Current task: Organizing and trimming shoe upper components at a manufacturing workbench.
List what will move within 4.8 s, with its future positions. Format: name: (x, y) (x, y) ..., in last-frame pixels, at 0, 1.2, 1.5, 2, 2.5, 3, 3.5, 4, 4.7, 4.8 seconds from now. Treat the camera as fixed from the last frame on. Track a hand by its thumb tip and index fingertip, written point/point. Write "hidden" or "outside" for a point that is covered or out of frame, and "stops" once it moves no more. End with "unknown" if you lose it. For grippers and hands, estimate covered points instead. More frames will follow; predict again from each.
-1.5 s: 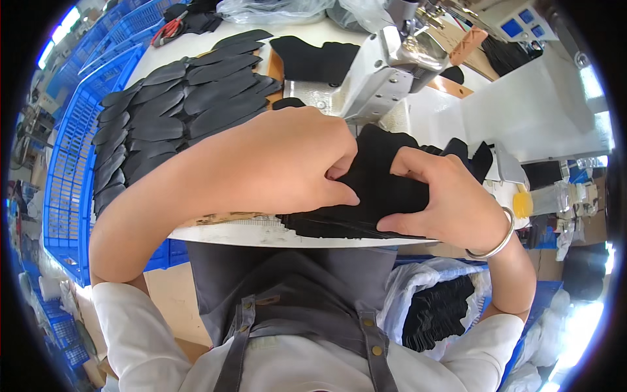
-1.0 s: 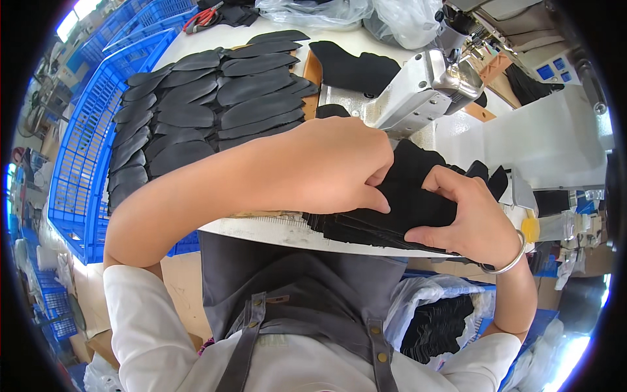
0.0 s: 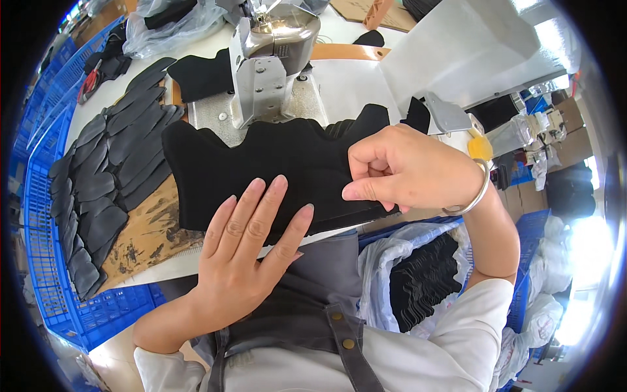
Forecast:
large black scalloped shoe upper panel: (274, 165) (221, 174) (192, 24) (237, 64) (211, 71) stops
small black oval leather piece: hidden hidden hidden hidden (154, 130) (147, 133) (53, 118) (318, 177) (307, 181) (308, 181)
left hand: (287, 248)/(306, 208) (134, 198)/(132, 145) (171, 56)/(173, 39) (223, 100)/(253, 35) (173, 120)/(169, 108) (153, 118)/(144, 115) (69, 112)/(60, 104) (271, 204)/(271, 180) (285, 212)/(253, 188) (285, 212)/(253, 185)
right hand: (344, 196)/(376, 197) (329, 211)/(333, 164) (351, 199)/(339, 170) (382, 207)/(372, 186) (406, 205)/(398, 184) (407, 214)/(400, 193) (334, 190)/(312, 119) (327, 176)/(324, 165) (311, 206)/(323, 177) (314, 205)/(325, 179)

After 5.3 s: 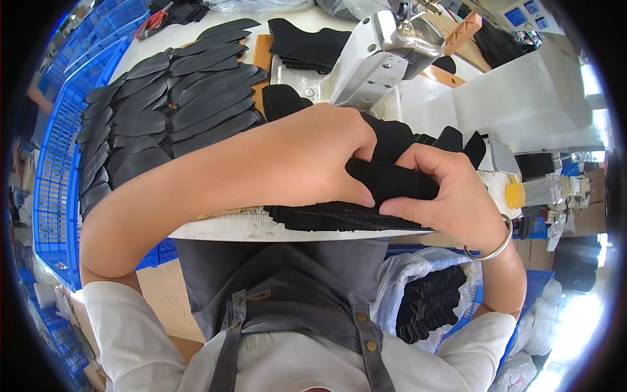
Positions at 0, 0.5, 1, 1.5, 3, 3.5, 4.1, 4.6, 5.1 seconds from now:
large black scalloped shoe upper panel: (390, 147) (390, 147) (390, 147) (390, 147) (341, 44) (318, 41) stops
small black oval leather piece: hidden hidden hidden hidden hidden (216, 107) (203, 108) (189, 150) (395, 182)
left hand: (365, 199)/(342, 169) (341, 185)/(308, 166) (351, 246)/(380, 187) (342, 230)/(382, 201) (332, 65)/(335, 47) (250, 95)/(250, 83) (195, 104)/(188, 98) unknown
right hand: (388, 206)/(408, 180) (385, 212)/(406, 179) (381, 203)/(408, 176) (417, 200)/(437, 203) (401, 207)/(402, 170) (406, 203)/(401, 173) (405, 200)/(398, 173) (370, 218)/(357, 49) (414, 187)/(415, 187)

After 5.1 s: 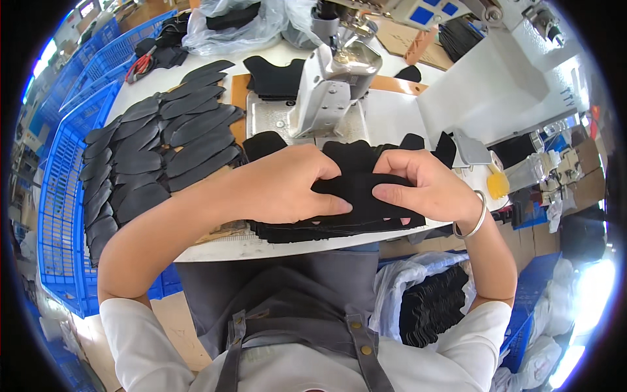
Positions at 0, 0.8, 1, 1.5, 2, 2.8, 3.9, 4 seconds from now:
large black scalloped shoe upper panel: (353, 162) (353, 162) (353, 162) (353, 162) (353, 162) (353, 162) (226, 90) (224, 76)
small black oval leather piece: (361, 190) (362, 198) (361, 198) (358, 197) (368, 198) (368, 200) hidden hidden
left hand: (343, 220)/(316, 208) (350, 218)/(301, 197) (349, 220)/(302, 201) (323, 212)/(289, 204) (323, 224)/(332, 187) (324, 247)/(363, 212) (170, 135)/(191, 89) (164, 122)/(184, 76)
right hand: (374, 190)/(378, 191) (370, 218)/(378, 188) (369, 220)/(375, 188) (370, 219)/(384, 187) (367, 218)/(380, 188) (390, 202)/(410, 198) (371, 220)/(366, 164) (367, 227)/(361, 172)

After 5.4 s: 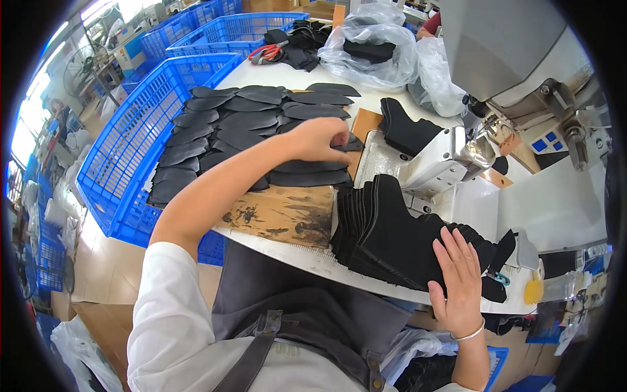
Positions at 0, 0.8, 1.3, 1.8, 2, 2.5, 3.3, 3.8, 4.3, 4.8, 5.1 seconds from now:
small black oval leather piece: (313, 165) (307, 142) (328, 159) (330, 154) (323, 149) (274, 120) (433, 265) (428, 266) (427, 265) (428, 264) (437, 267)
left hand: (347, 163)/(341, 144) (312, 138)/(307, 139) (332, 171)/(326, 145) (329, 167)/(324, 157) (318, 151)/(312, 147) (265, 117)/(252, 97) (417, 269)/(401, 241) (411, 276)/(398, 239) (408, 267)/(395, 237) (402, 261)/(387, 238) (396, 290)/(425, 253)

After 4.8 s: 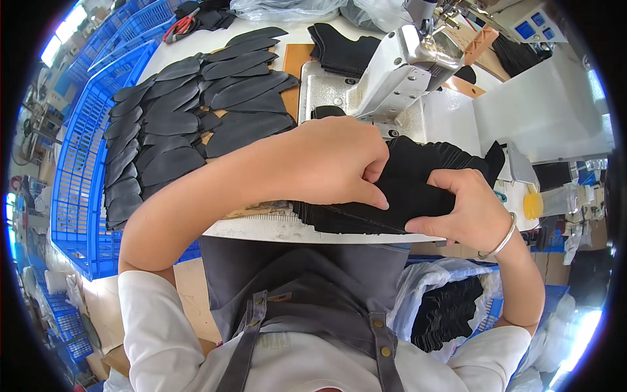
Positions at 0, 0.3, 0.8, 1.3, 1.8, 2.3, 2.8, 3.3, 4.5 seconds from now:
small black oval leather piece: (411, 198) (425, 199) (427, 205) (427, 207) (428, 208) (430, 206) hidden hidden hidden
left hand: (378, 204)/(351, 180) (380, 239)/(404, 188) (367, 251)/(415, 212) (369, 247)/(412, 214) (371, 235)/(410, 215) (375, 236)/(410, 214) (397, 244)/(438, 171) (395, 248)/(440, 187) (385, 243)/(443, 163)
right hand: (413, 228)/(433, 206) (411, 222)/(434, 199) (443, 210)/(457, 216) (446, 221)/(460, 221) (445, 225)/(459, 222) (450, 231)/(468, 213) (447, 224)/(454, 189) (436, 221)/(455, 181) (454, 238)/(452, 202)

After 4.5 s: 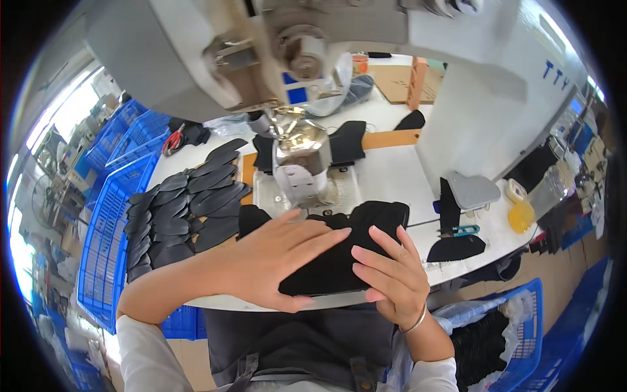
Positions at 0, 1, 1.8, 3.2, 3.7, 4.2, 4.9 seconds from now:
large black scalloped shoe upper panel: (333, 257) (296, 112) (342, 142) (271, 155) stops
small black oval leather piece: hidden hidden hidden (204, 178) (205, 175) (222, 165) (199, 268)
left hand: (308, 305)/(344, 231) (287, 148)/(293, 112) (325, 173)/(345, 119) (208, 187)/(200, 186) (201, 185)/(195, 182) (213, 150)/(211, 148) (184, 274)/(191, 274)
right hand: (357, 294)/(354, 263) (403, 254)/(407, 226) (396, 249)/(397, 235) (419, 231)/(415, 235) (419, 231)/(415, 237) (419, 231)/(415, 237) (225, 309)/(213, 290)

